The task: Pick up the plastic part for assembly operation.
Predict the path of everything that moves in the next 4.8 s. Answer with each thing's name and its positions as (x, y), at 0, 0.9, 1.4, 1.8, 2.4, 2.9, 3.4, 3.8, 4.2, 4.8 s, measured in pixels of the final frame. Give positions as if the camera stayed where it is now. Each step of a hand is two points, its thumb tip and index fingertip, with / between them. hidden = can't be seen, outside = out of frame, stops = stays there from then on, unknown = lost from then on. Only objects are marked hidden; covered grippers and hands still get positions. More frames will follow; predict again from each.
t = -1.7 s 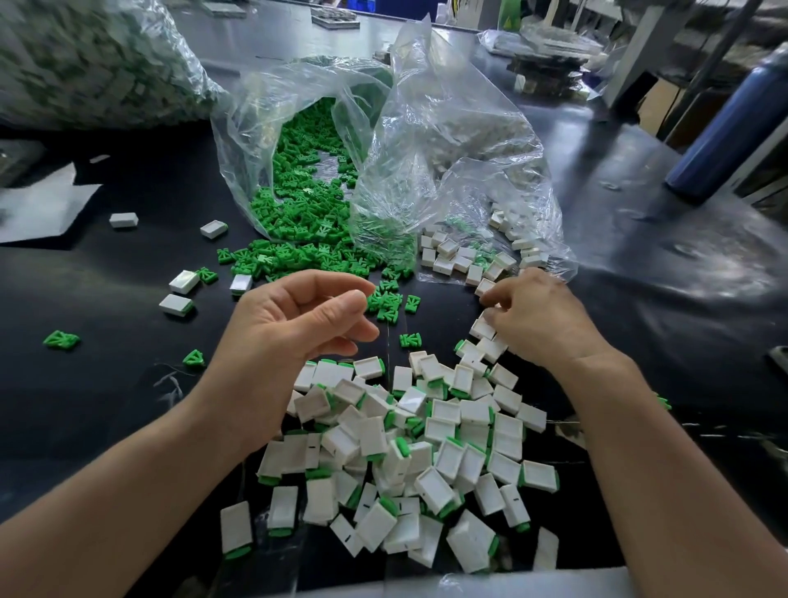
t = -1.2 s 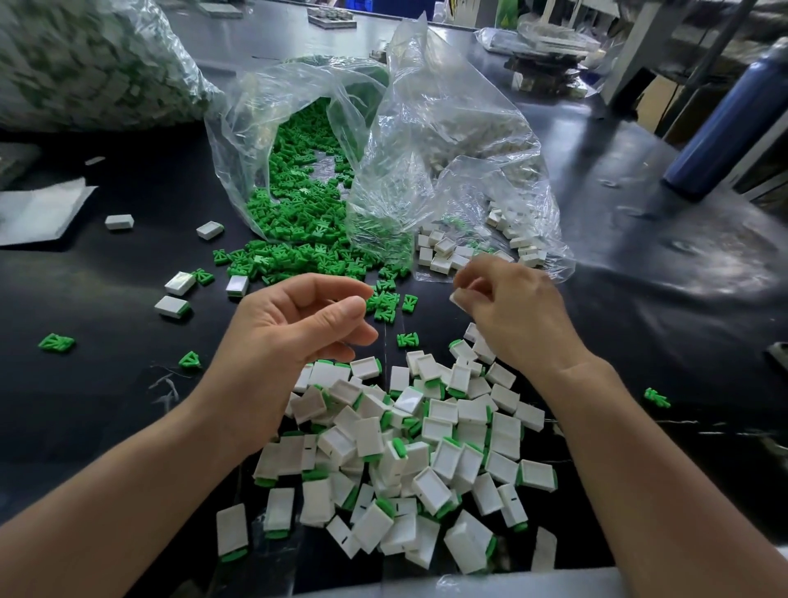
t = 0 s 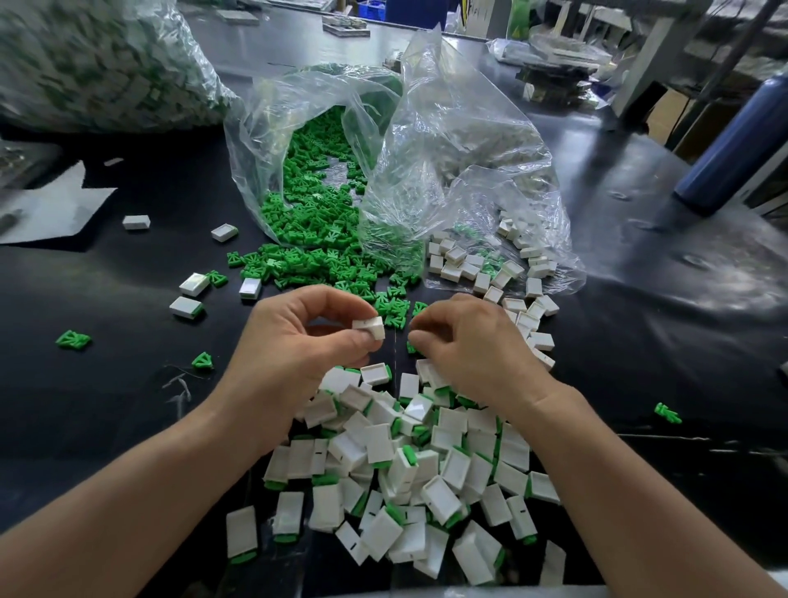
white plastic housing: (369, 328) (375, 324) (376, 334) (377, 329) (374, 349) (374, 341) (377, 321) (380, 324) (378, 319) (380, 332)
green plastic clip: (412, 346) (394, 310) (391, 332) (388, 324) (385, 345) (389, 332) (395, 313) (390, 318) (388, 313) (380, 324)
left hand: (388, 342)/(389, 319) (381, 337)/(380, 319) (386, 342)/(382, 315) (385, 340)/(384, 310) (387, 358)/(386, 298) (384, 360)/(387, 288) (393, 336)/(392, 277) (387, 335)/(388, 285) (401, 355)/(389, 277) (373, 329)/(381, 278)
right hand: (403, 325)/(400, 319) (391, 313)/(393, 300) (384, 333)/(385, 323) (384, 312)/(394, 346) (380, 337)/(403, 357) (376, 333)/(399, 360) (398, 281)/(348, 364) (379, 289)/(360, 357) (388, 286)/(350, 352) (383, 293)/(359, 349)

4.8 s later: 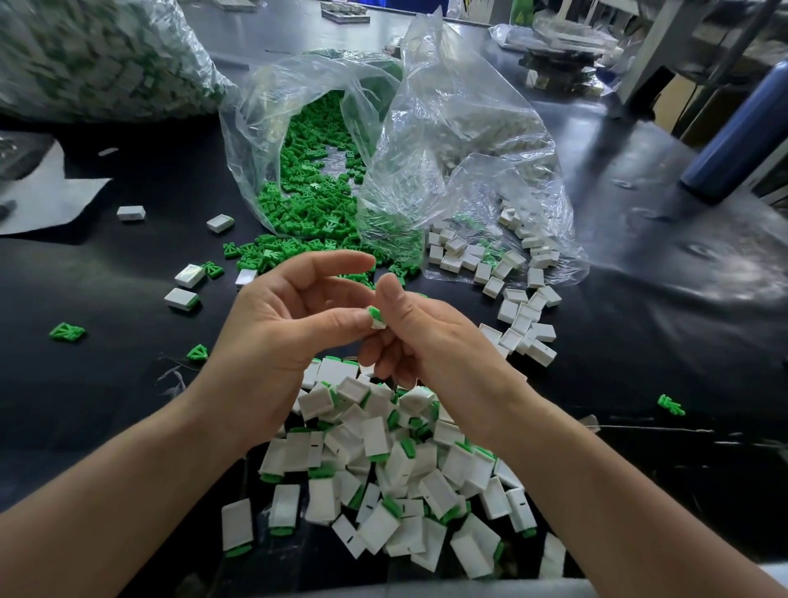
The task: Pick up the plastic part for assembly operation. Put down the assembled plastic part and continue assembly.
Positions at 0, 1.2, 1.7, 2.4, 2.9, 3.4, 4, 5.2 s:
white plastic housing: (376, 322) hidden hidden hidden (387, 326) (378, 408) stops
green plastic clip: (374, 313) hidden hidden hidden (390, 316) (391, 361) (392, 420) (392, 420)
white plastic housing: hidden (488, 335) (488, 335) (488, 335) (488, 335) (488, 335) (483, 330) (382, 341)
left hand: (370, 320)/(377, 267) (374, 334)/(378, 277) (372, 334)/(377, 273) (371, 332)/(379, 271) (390, 337)/(377, 262) (405, 345)/(402, 287) (372, 310)/(390, 286) (382, 336)/(384, 296)
right hand: (380, 283)/(355, 340) (363, 299)/(338, 309) (360, 300)/(334, 307) (358, 297)/(333, 304) (389, 266)/(380, 353) (438, 272)/(453, 293) (464, 326)/(477, 324) (426, 292)/(419, 285)

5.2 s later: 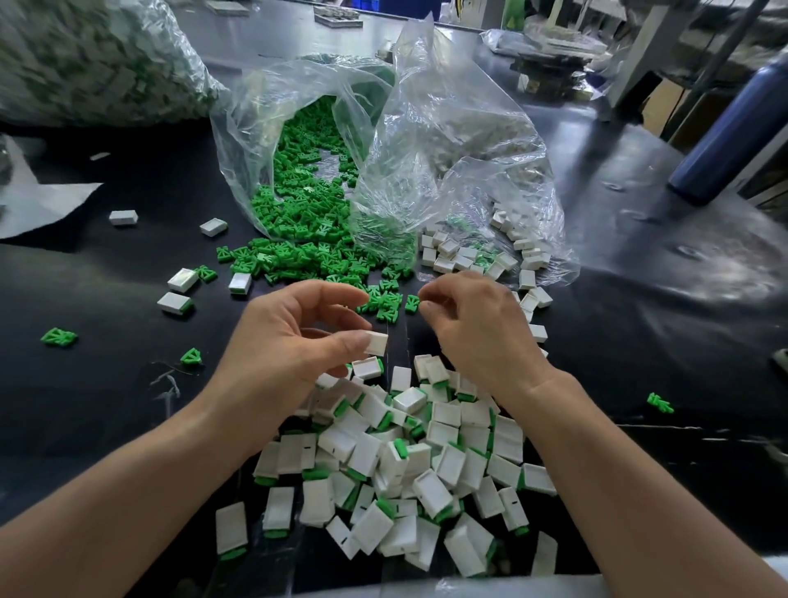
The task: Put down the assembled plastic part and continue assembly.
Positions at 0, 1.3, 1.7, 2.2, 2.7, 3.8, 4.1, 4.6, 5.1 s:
white plastic housing: (374, 343) (365, 321) (367, 323) (362, 335) (366, 328) (369, 321) (368, 333) hidden hidden
green plastic clip: (411, 303) (381, 317) (379, 320) (373, 333) (375, 326) (375, 317) hidden hidden hidden
left hand: (374, 338)/(376, 298) (373, 332)/(380, 293) (378, 337)/(381, 302) (376, 347)/(375, 296) (380, 344)/(378, 279) (380, 342)/(373, 274) (367, 329)/(380, 279) stops
right hand: (418, 294)/(412, 287) (378, 316)/(368, 305) (377, 315)/(369, 321) (373, 327)/(385, 355) (370, 315)/(386, 350) (364, 285)/(349, 351) (357, 296)/(353, 350) (357, 294)/(344, 330) (352, 292)/(351, 337)

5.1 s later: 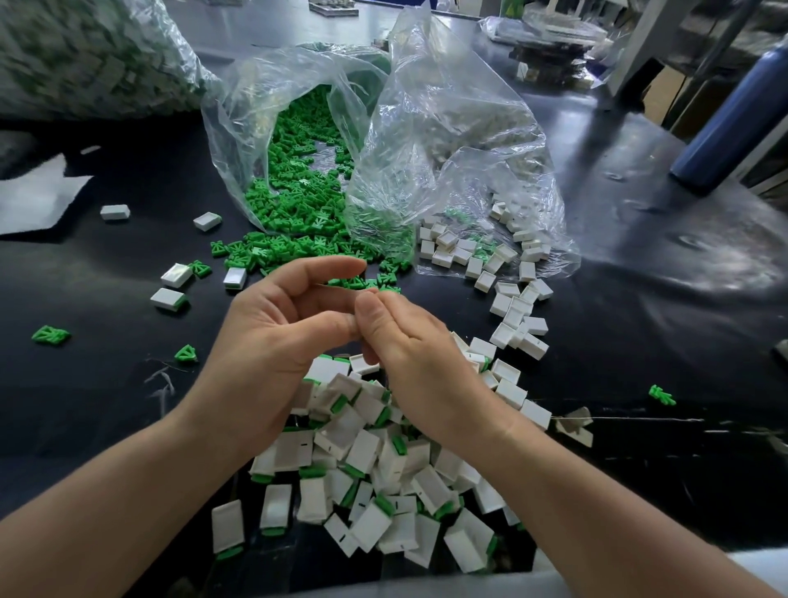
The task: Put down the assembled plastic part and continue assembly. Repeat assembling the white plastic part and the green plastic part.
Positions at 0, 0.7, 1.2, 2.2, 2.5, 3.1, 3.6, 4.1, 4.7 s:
white plastic housing: hidden (366, 338) (356, 412) stops
green plastic clip: hidden (379, 323) (350, 395) (350, 395) (350, 395) hidden hidden hidden hidden
white plastic housing: (485, 282) (485, 282) (485, 279) (360, 315) (361, 319) (358, 318) (360, 320) (364, 319) (363, 327)
green plastic clip: hidden hidden hidden hidden hidden (400, 314) (406, 322) (381, 308) (374, 324)
left hand: (363, 326)/(370, 273) (384, 336)/(382, 277) (351, 295)/(377, 278) (376, 337)/(370, 278) (383, 340)/(377, 295) (375, 332)/(373, 291) stops
right hand: (349, 285)/(348, 332) (375, 276)/(388, 334) (468, 275)/(482, 256) (362, 316)/(359, 316) (367, 305)/(367, 326) (387, 315)/(379, 296) (404, 316)/(395, 311) (377, 306)/(370, 301) (367, 315)/(363, 312)

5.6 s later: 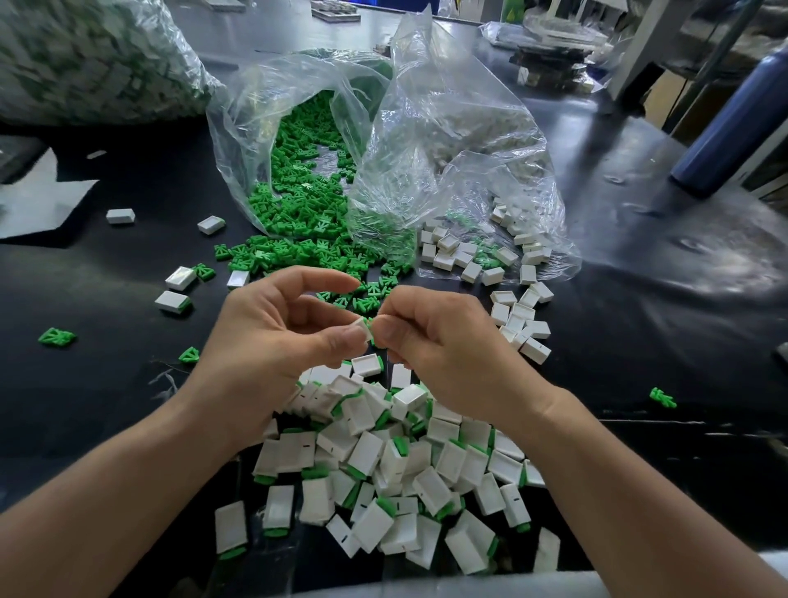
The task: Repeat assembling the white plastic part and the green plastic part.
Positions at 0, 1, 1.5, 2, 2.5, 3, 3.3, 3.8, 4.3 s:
white plastic housing: (361, 328) (359, 324) (364, 323) (360, 324) (361, 352) (366, 326) (367, 324) (369, 327) (366, 334)
green plastic clip: (368, 325) (384, 314) (382, 317) (371, 323) (369, 344) (375, 325) (375, 318) (370, 319) (364, 321)
left hand: (371, 341)/(366, 283) (369, 337)/(368, 279) (374, 338)/(369, 284) (372, 343)/(371, 286) (378, 368)/(383, 287) (376, 345)/(375, 265) (370, 342)/(376, 267) (378, 340)/(376, 268) (366, 329)/(379, 272)
right hand: (367, 321)/(382, 346) (380, 314)/(360, 291) (375, 307)/(380, 303) (366, 314)/(371, 325) (366, 342)/(389, 356) (368, 303)/(390, 344) (376, 283)/(346, 372) (355, 293)/(355, 361) (359, 292)/(355, 362)

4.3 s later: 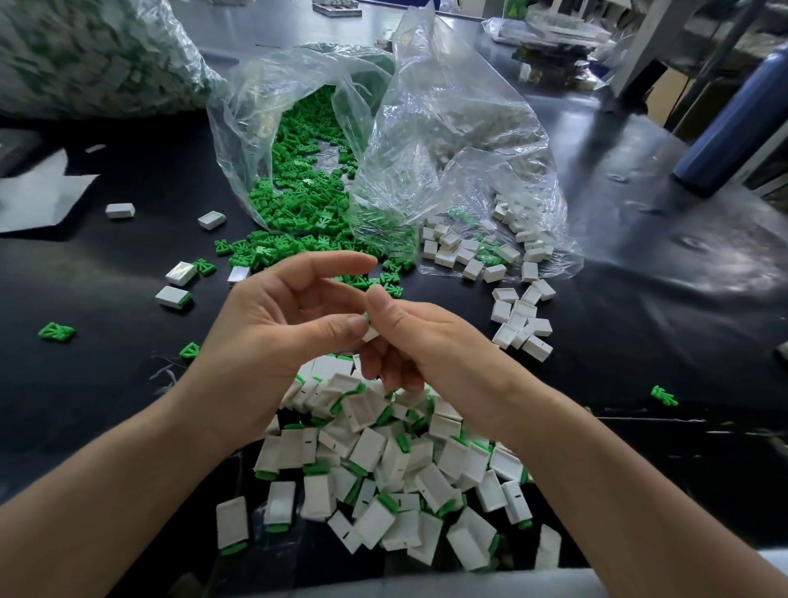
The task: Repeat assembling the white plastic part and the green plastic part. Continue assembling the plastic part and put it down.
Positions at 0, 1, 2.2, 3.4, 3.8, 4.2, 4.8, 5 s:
white plastic housing: (368, 330) hidden (373, 415) stops
white plastic housing: (501, 311) (501, 311) (501, 305) (367, 320) (368, 319) (367, 319) (362, 315) (363, 313)
green plastic clip: (383, 335) (383, 335) (383, 335) (381, 334) (387, 322) (388, 304) stops
left hand: (369, 325)/(382, 268) (365, 329)/(372, 264) (379, 327)/(387, 279) (380, 333)/(383, 287) (377, 335)/(380, 297) (378, 332)/(378, 296) (373, 329)/(366, 306) (367, 329)/(364, 308)
right hand: (362, 288)/(357, 358) (350, 294)/(333, 310) (483, 302)/(483, 290) (380, 314)/(368, 294) (384, 317)/(383, 310) (384, 299)/(381, 297) (381, 310)/(381, 293) (380, 309)/(383, 296)

